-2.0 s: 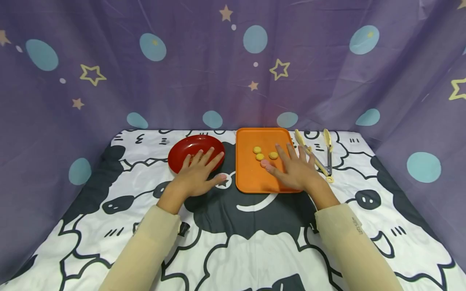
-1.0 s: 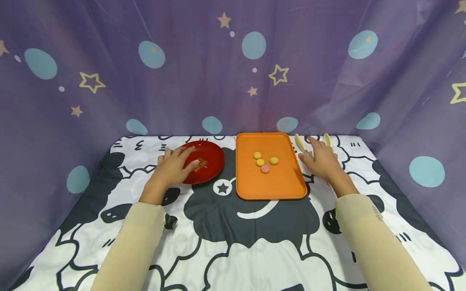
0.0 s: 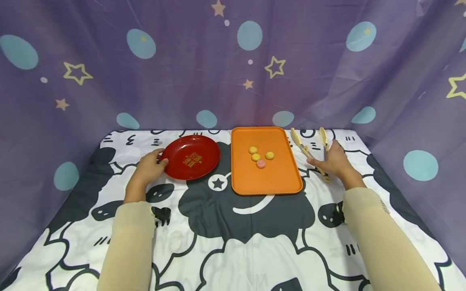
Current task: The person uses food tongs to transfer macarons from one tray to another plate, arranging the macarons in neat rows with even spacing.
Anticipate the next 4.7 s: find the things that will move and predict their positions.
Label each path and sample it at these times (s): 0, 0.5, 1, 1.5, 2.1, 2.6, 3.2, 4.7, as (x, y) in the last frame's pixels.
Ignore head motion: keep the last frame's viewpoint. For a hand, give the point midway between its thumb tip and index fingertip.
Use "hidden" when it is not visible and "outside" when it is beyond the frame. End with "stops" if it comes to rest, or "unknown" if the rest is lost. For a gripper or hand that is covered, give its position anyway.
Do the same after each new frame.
yellow-tipped metal food tongs: (317, 154) (317, 153) (317, 152) (319, 146) (320, 145) (316, 139) (296, 141) (294, 159)
right hand: (316, 152) (314, 163) (317, 161) (323, 154) (325, 155) (317, 150) (303, 147) (302, 165)

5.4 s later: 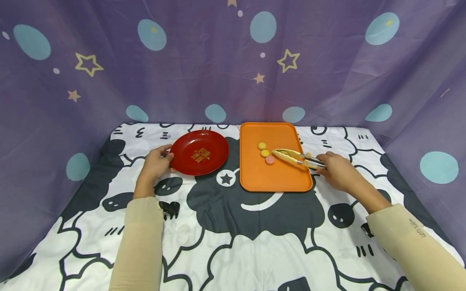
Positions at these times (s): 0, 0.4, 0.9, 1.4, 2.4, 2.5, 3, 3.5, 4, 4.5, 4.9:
yellow-tipped metal food tongs: (304, 160) (304, 158) (312, 162) (314, 163) (315, 164) (314, 164) (311, 165) (311, 166) stops
right hand: (311, 166) (313, 165) (321, 168) (320, 169) (316, 169) (316, 170) (315, 173) (317, 171) (317, 172) (320, 173) (320, 173)

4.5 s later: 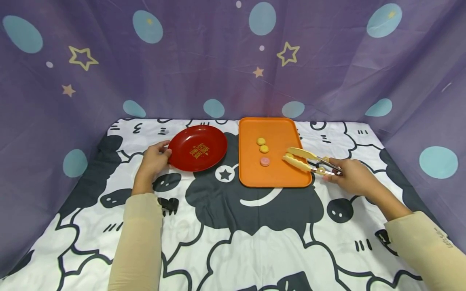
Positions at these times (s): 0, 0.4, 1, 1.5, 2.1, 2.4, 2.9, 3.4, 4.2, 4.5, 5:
yellow-tipped metal food tongs: (312, 162) (312, 164) (314, 164) (314, 164) (313, 163) (307, 154) (278, 143) (250, 137) (231, 140) stops
yellow macaron: (289, 156) (289, 157) (290, 156) (290, 157) (289, 157) (282, 148) (253, 140) (226, 135) (208, 140) stops
right hand: (319, 169) (320, 169) (322, 169) (323, 169) (322, 167) (314, 159) (284, 148) (254, 141) (234, 144) stops

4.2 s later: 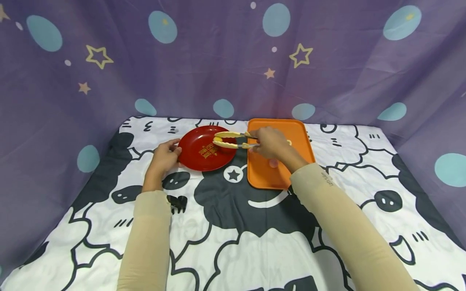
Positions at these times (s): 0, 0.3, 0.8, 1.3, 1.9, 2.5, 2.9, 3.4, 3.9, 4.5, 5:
yellow-tipped metal food tongs: (240, 141) (240, 141) (240, 142) (242, 139) (268, 136) (292, 138) (297, 145) (303, 154) stops
right hand: (244, 145) (242, 145) (241, 144) (245, 142) (271, 141) (296, 144) (302, 150) (309, 157) stops

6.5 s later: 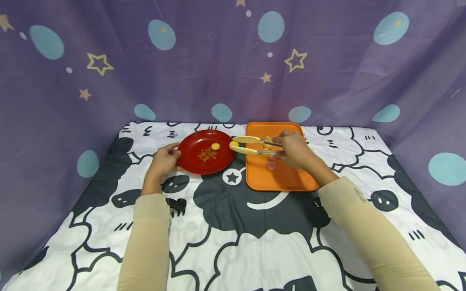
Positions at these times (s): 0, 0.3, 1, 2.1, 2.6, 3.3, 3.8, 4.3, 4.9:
yellow-tipped metal food tongs: (260, 146) (251, 146) (239, 145) (275, 143) (288, 145) (291, 148) (291, 148) (291, 148) (287, 142)
yellow macaron: (234, 145) (226, 144) (220, 161) stops
right hand: (266, 150) (256, 150) (243, 149) (278, 146) (291, 148) (296, 152) (295, 152) (296, 152) (291, 145)

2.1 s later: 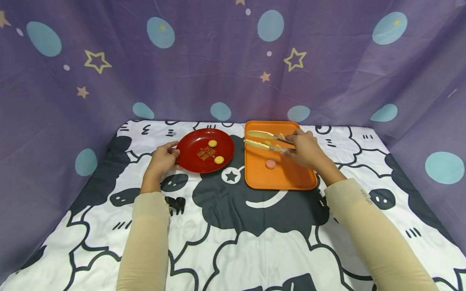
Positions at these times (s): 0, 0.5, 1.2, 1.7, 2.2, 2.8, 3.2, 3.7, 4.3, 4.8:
yellow-tipped metal food tongs: (274, 142) (287, 144) (290, 147) (290, 147) (290, 147) (286, 141) (275, 137) (258, 138) (243, 144) (236, 150)
yellow macaron: (267, 143) (267, 143) (267, 143) (267, 143) (267, 142) (262, 137) (250, 133) (234, 134) (218, 142) (211, 149)
right hand: (277, 145) (290, 147) (295, 151) (294, 151) (295, 151) (290, 144) (279, 141) (265, 144) (247, 149) (241, 153)

